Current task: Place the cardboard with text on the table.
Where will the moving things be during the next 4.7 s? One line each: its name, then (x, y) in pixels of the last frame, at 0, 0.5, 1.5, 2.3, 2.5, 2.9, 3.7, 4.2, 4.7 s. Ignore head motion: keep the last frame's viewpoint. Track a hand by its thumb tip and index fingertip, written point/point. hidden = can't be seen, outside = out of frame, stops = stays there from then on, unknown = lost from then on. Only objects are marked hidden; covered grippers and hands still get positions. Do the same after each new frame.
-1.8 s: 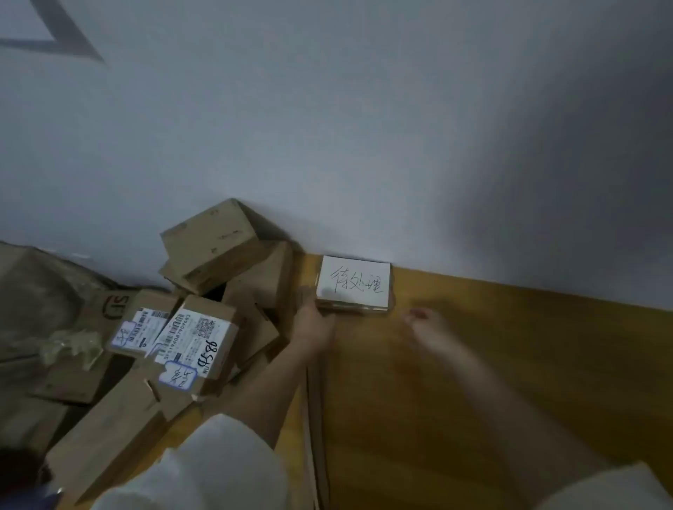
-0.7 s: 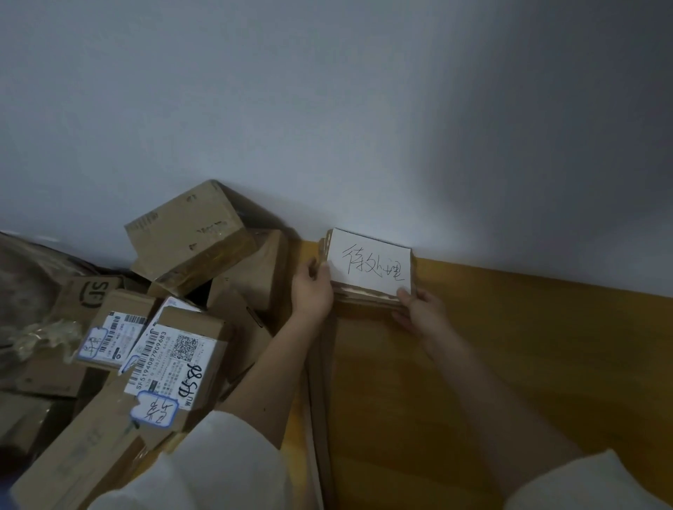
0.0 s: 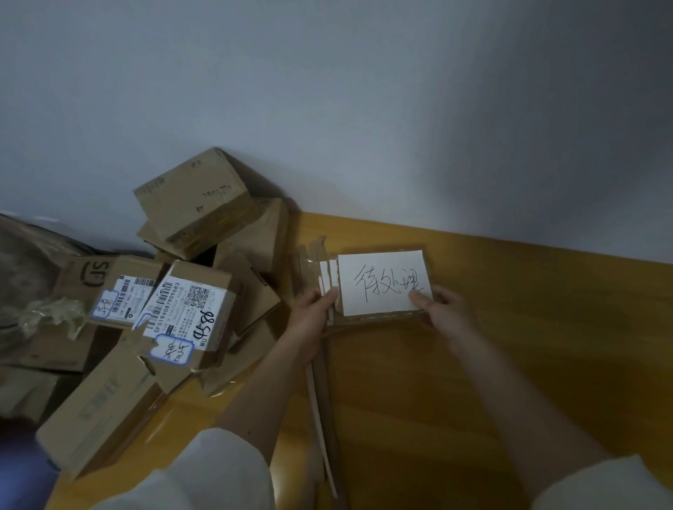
cardboard sign reading 待处理: (384, 282) (390, 251) (369, 245) stops
cardboard sign reading 处理中: (376, 289) (377, 316) (377, 316) (408, 323) (428, 337) (468, 342) (500, 276) (495, 281) (496, 267)
cardboard sign reading 已完成: hidden hidden hidden (395, 327) (412, 341) (434, 343) (459, 336) (455, 338) (452, 335)
left hand: (340, 288)/(340, 289) (334, 312)/(336, 309) (335, 312)/(336, 309) (359, 326)/(358, 332) (375, 333)/(378, 335) (401, 334)/(396, 331) (426, 327)/(419, 321) (424, 328)/(417, 324) (420, 325)/(414, 321)
right hand: (411, 291)/(414, 288) (423, 268)/(417, 268) (396, 255)/(396, 259) (440, 343)/(452, 338) (462, 361)/(473, 353) (509, 364)/(518, 357) (543, 298)/(541, 288) (509, 296)/(501, 287) (508, 278)/(499, 277)

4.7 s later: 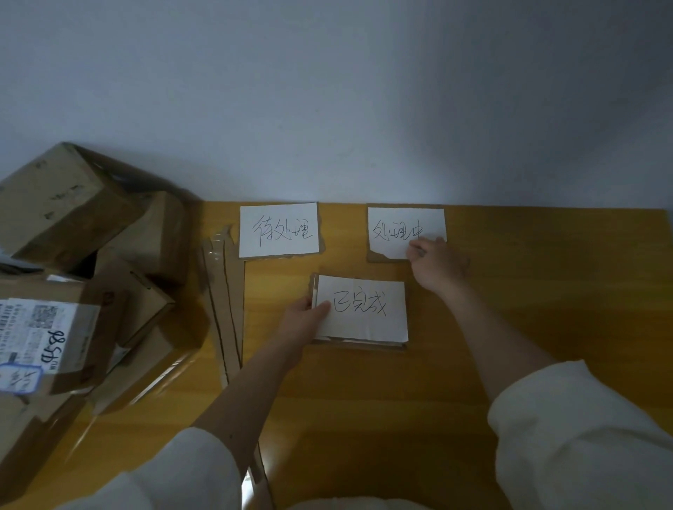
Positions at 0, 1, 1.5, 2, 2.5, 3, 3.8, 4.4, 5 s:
cardboard sign reading 已完成: (362, 309) (361, 270) (359, 272) (386, 280) (493, 278) (540, 264) (509, 243) (507, 232) (517, 231)
cardboard sign reading 异常件: hidden (356, 281) (349, 281) (343, 290) (421, 311) (472, 306) (461, 296) (460, 292) (467, 289)
left hand: (326, 305)/(326, 301) (289, 263)/(284, 259) (307, 271)/(317, 278) (316, 295)/(321, 295) (390, 317)/(385, 314) (443, 309)/(430, 307) (433, 298)/(422, 298) (430, 295)/(422, 293) (437, 295)/(429, 293)
right hand: (412, 244)/(409, 243) (389, 279)/(390, 269) (385, 285)/(385, 274) (416, 312)/(419, 308) (554, 309)/(548, 306) (602, 288)/(592, 282) (516, 271)/(510, 256) (510, 260)/(507, 246) (527, 253)/(527, 239)

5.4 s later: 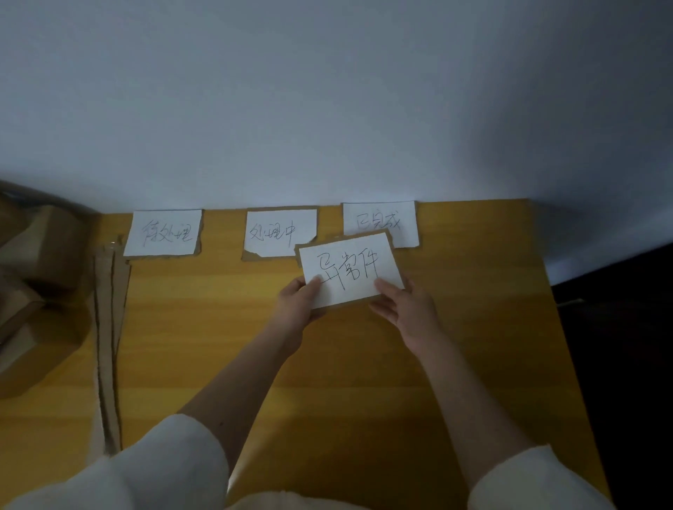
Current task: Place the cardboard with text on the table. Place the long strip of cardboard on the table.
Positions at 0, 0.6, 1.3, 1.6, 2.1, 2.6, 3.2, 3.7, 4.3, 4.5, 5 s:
cardboard sign reading 异常件: (350, 270) (490, 259) (486, 250) (487, 234) (485, 228) stops
long cardboard strip: (105, 342) (105, 342) (105, 342) (105, 342) (105, 342) (105, 342) (105, 342) (105, 342) (105, 342) (105, 342) (96, 373)
left hand: (319, 279)/(323, 280) (368, 304)/(362, 282) (380, 312)/(367, 277) (382, 311)/(366, 277) (381, 310)/(367, 277) (360, 306)/(352, 285) (205, 373)/(206, 354) (100, 422)/(78, 388) (65, 429)/(56, 394) (64, 426)/(59, 393) (58, 422)/(61, 384)
right hand: (376, 284)/(381, 275) (519, 275)/(531, 274) (468, 272)/(476, 258) (468, 257)/(478, 242) (462, 249)/(476, 233) (435, 252)/(442, 241) (267, 346)/(268, 344) (136, 409)/(150, 400) (78, 409)/(84, 404) (78, 396)/(87, 384) (79, 394)/(103, 372)

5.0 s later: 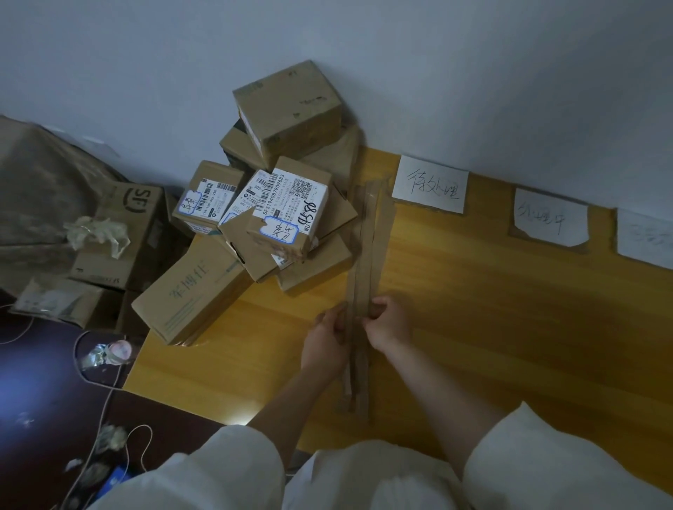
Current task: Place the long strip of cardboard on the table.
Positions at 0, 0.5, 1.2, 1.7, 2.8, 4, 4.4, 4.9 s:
long cardboard strip: (362, 300) (365, 303) (456, 329) (468, 334) (471, 330) stops
long cardboard strip: hidden hidden (364, 284) (364, 284) (364, 284) (359, 305) (399, 315) (483, 317)
left hand: (347, 335)/(343, 300) (350, 337)/(343, 302) (397, 352)/(407, 310) (417, 372)/(420, 329) (393, 352)/(406, 318) (344, 340)/(350, 321) (366, 340)/(371, 316) (401, 356)/(411, 312)
right hand: (361, 315)/(373, 301) (369, 312)/(365, 305) (461, 330)/(462, 325) (477, 351)/(482, 338) (443, 335)/(445, 325) (360, 314)/(358, 321) (402, 313)/(394, 310) (490, 320)/(480, 319)

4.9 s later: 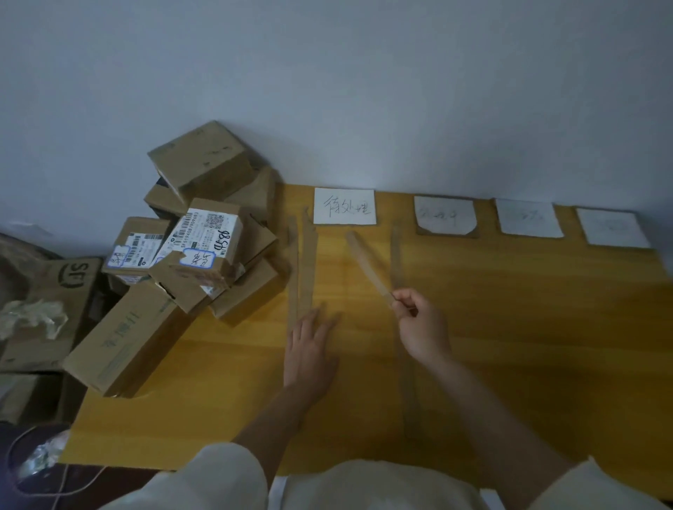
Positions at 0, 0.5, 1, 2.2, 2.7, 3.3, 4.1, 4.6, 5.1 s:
long cardboard strip: (394, 301) (505, 312) (515, 339) (507, 330) stops
long cardboard strip: (292, 300) (292, 300) (292, 300) (292, 300) (292, 300) (292, 300) (290, 317) (313, 312) (355, 312)
left hand: (336, 354)/(337, 311) (433, 371)/(433, 330) (460, 389)/(457, 347) (459, 387)/(458, 348) (428, 354)/(428, 336) (278, 352)/(273, 332) (280, 349)/(283, 325) (299, 346)/(303, 322) (296, 347)/(298, 323)
right hand: (397, 300)/(389, 301) (508, 312)/(504, 308) (520, 350)/(514, 345) (513, 355)/(511, 329) (482, 323)/(477, 329) (314, 336)/(311, 331) (286, 326)/(292, 326) (313, 307)/(310, 308) (358, 312)/(356, 310)

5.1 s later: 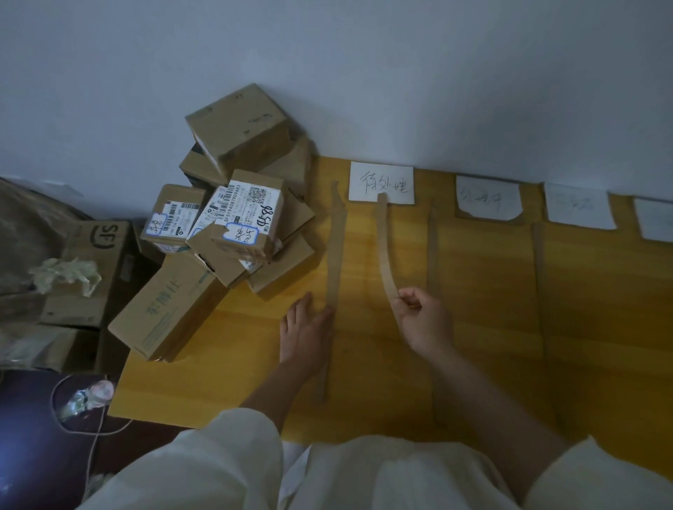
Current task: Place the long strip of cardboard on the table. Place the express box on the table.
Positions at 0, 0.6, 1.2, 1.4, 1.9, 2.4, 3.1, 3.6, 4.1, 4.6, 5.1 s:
long cardboard strip: (393, 297) (492, 308) (652, 349) (659, 358) (642, 347) (640, 337) (643, 323) (643, 323) (643, 323) hidden hidden
left hand: (330, 326)/(332, 303) (389, 336)/(389, 299) (538, 382)/(532, 345) (543, 390)/(535, 348) (545, 396)/(536, 352) (549, 397)/(535, 352) (551, 383)/(531, 354) (509, 344)/(498, 333) (370, 285)/(368, 266) (247, 256)/(195, 226) (272, 259)/(207, 226)
right hand: (397, 297)/(394, 294) (499, 314)/(499, 310) (668, 367)/(668, 364) outside (665, 383)/(659, 362) (656, 373)/(651, 349) outside/(669, 350) (606, 328)/(626, 360) (409, 276)/(427, 301) (272, 210)/(293, 197) (262, 193)/(283, 172)

